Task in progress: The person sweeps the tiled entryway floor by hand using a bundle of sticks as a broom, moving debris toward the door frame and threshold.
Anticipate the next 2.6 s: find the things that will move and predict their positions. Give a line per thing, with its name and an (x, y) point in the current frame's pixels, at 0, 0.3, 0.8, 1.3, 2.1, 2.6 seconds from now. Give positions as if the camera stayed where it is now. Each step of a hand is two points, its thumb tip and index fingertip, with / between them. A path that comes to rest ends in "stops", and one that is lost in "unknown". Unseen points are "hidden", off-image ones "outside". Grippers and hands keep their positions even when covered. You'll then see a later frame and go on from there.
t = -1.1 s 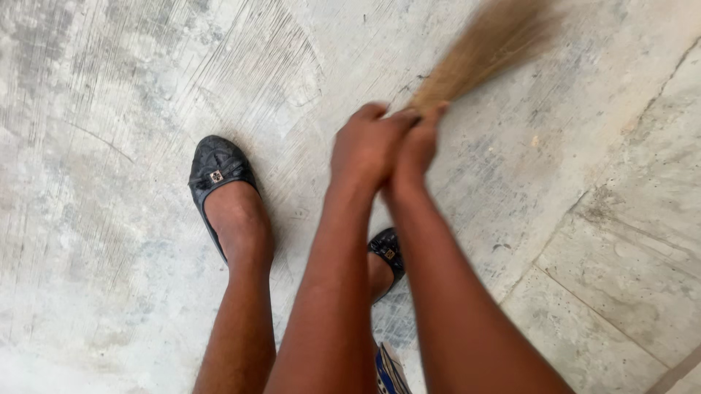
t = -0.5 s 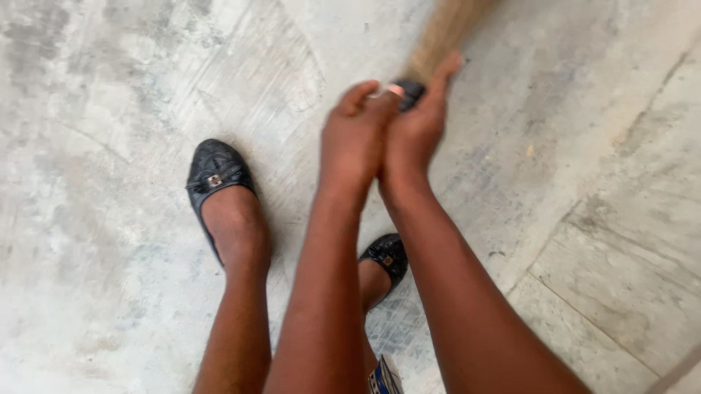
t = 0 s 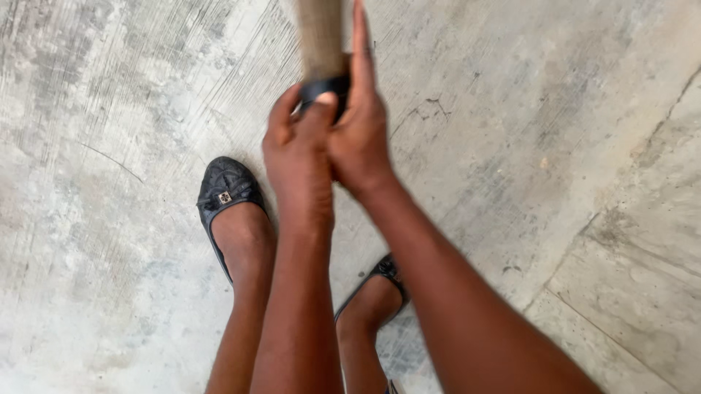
stick broom with black binding: (321, 33) (362, 19) (456, 69) (381, 6) (460, 11) outside
left hand: (326, 95)/(307, 80) (344, 87)/(320, 78) (366, 102)/(359, 116) (315, 84)/(342, 80) (357, 77)/(359, 89) (286, 71)/(307, 62)
right hand: (298, 87)/(350, 12) (347, 73)/(360, 34) (380, 104)/(442, 104) (338, 73)/outside (380, 75)/(456, 65) (295, 50)/outside

